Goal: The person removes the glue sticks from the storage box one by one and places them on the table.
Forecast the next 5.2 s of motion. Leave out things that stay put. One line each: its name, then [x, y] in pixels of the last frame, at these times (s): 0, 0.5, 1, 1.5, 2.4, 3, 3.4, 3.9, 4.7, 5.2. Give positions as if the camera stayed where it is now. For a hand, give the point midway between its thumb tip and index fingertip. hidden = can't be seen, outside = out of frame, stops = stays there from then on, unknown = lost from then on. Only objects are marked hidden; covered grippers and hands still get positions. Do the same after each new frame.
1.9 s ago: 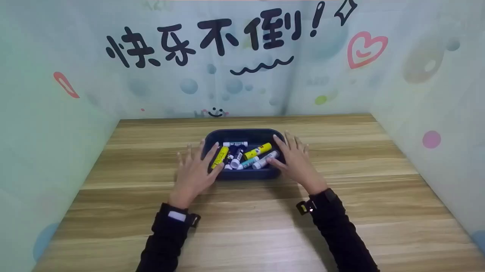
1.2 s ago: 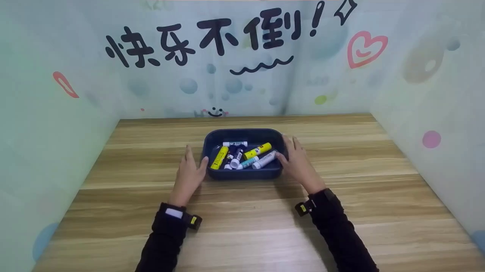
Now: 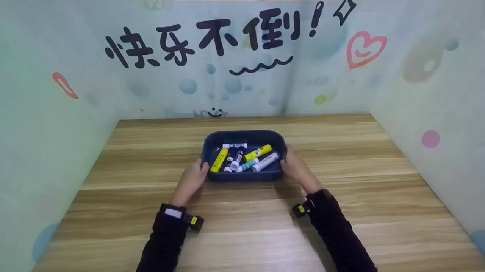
dark blue storage box: [244, 156] [245, 163] [246, 172] [247, 176] stops
white glue stick: [265, 162] [265, 162] [265, 162] [265, 162] [265, 162] [266, 185] [264, 187] [261, 185] [266, 162] [290, 152]
left hand: [206, 160] [207, 169] [204, 181] [204, 186] [203, 159] stops
right hand: [283, 146] [286, 154] [290, 159] [291, 165] [273, 168] [273, 173] [270, 178] [267, 179] [268, 141] [285, 133]

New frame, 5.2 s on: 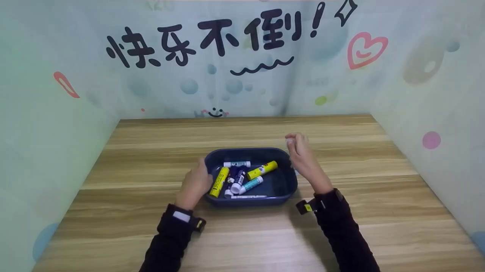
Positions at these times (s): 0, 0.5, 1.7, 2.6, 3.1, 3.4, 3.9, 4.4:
white glue stick: [292, 153] [306, 178] [300, 188] stops
yellow glue stick: [262, 170] [262, 170] [262, 170] [262, 170] [258, 172] [258, 173] [258, 180] [253, 179]
right hand: [286, 133] [296, 157] [295, 148] [263, 155] [257, 167] [264, 167] [266, 171] [257, 172]

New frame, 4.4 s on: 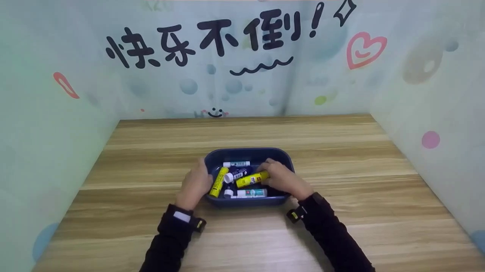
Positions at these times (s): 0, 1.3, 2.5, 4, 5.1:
yellow glue stick: [253, 179] [290, 158] [307, 176] [315, 180] [315, 180]
right hand: [257, 172] [281, 137] [296, 155] [298, 160] [294, 146]

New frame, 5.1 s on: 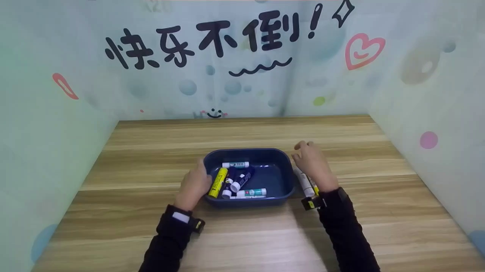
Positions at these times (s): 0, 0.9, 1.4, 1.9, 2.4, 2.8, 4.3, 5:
teal and white glue stick: [252, 193] [252, 193] [252, 193] [252, 193] [252, 193] [249, 194] [288, 154] hidden
dark navy glue stick with white base: [242, 180] [242, 180] [244, 183] [238, 186] [226, 189] [231, 191] stops
right hand: [293, 147] [246, 174] [249, 175] [249, 177] [240, 179] [239, 182] [280, 147] [303, 161]

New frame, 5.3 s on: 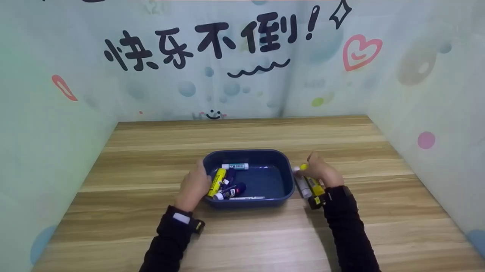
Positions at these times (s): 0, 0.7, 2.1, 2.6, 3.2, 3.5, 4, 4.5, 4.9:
dark navy glue stick with white base: [230, 192] [230, 192] [229, 192] [232, 193] [235, 184] [242, 174] [259, 165] [280, 157] [302, 150]
right hand: [301, 163] [301, 166] [229, 183] [235, 188] [240, 180] [245, 165] [255, 148] [274, 135] [292, 141]

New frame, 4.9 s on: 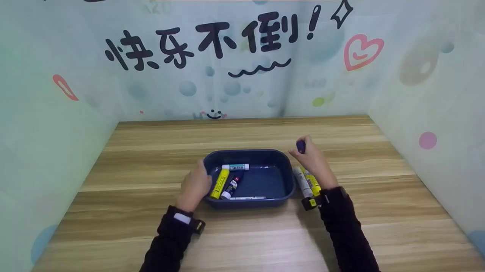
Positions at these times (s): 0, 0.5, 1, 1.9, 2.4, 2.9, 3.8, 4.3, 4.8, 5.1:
dark navy glue stick with white base: [302, 150] [317, 159] [318, 165] [322, 172] stops
left hand: [205, 162] [204, 162] [204, 163] [205, 163] [205, 163] [204, 163] [201, 162] [232, 167] [235, 174] [232, 173]
right hand: [293, 141] [306, 153] [306, 158] [308, 153] [294, 145] [277, 157] [280, 162] [281, 159] stops

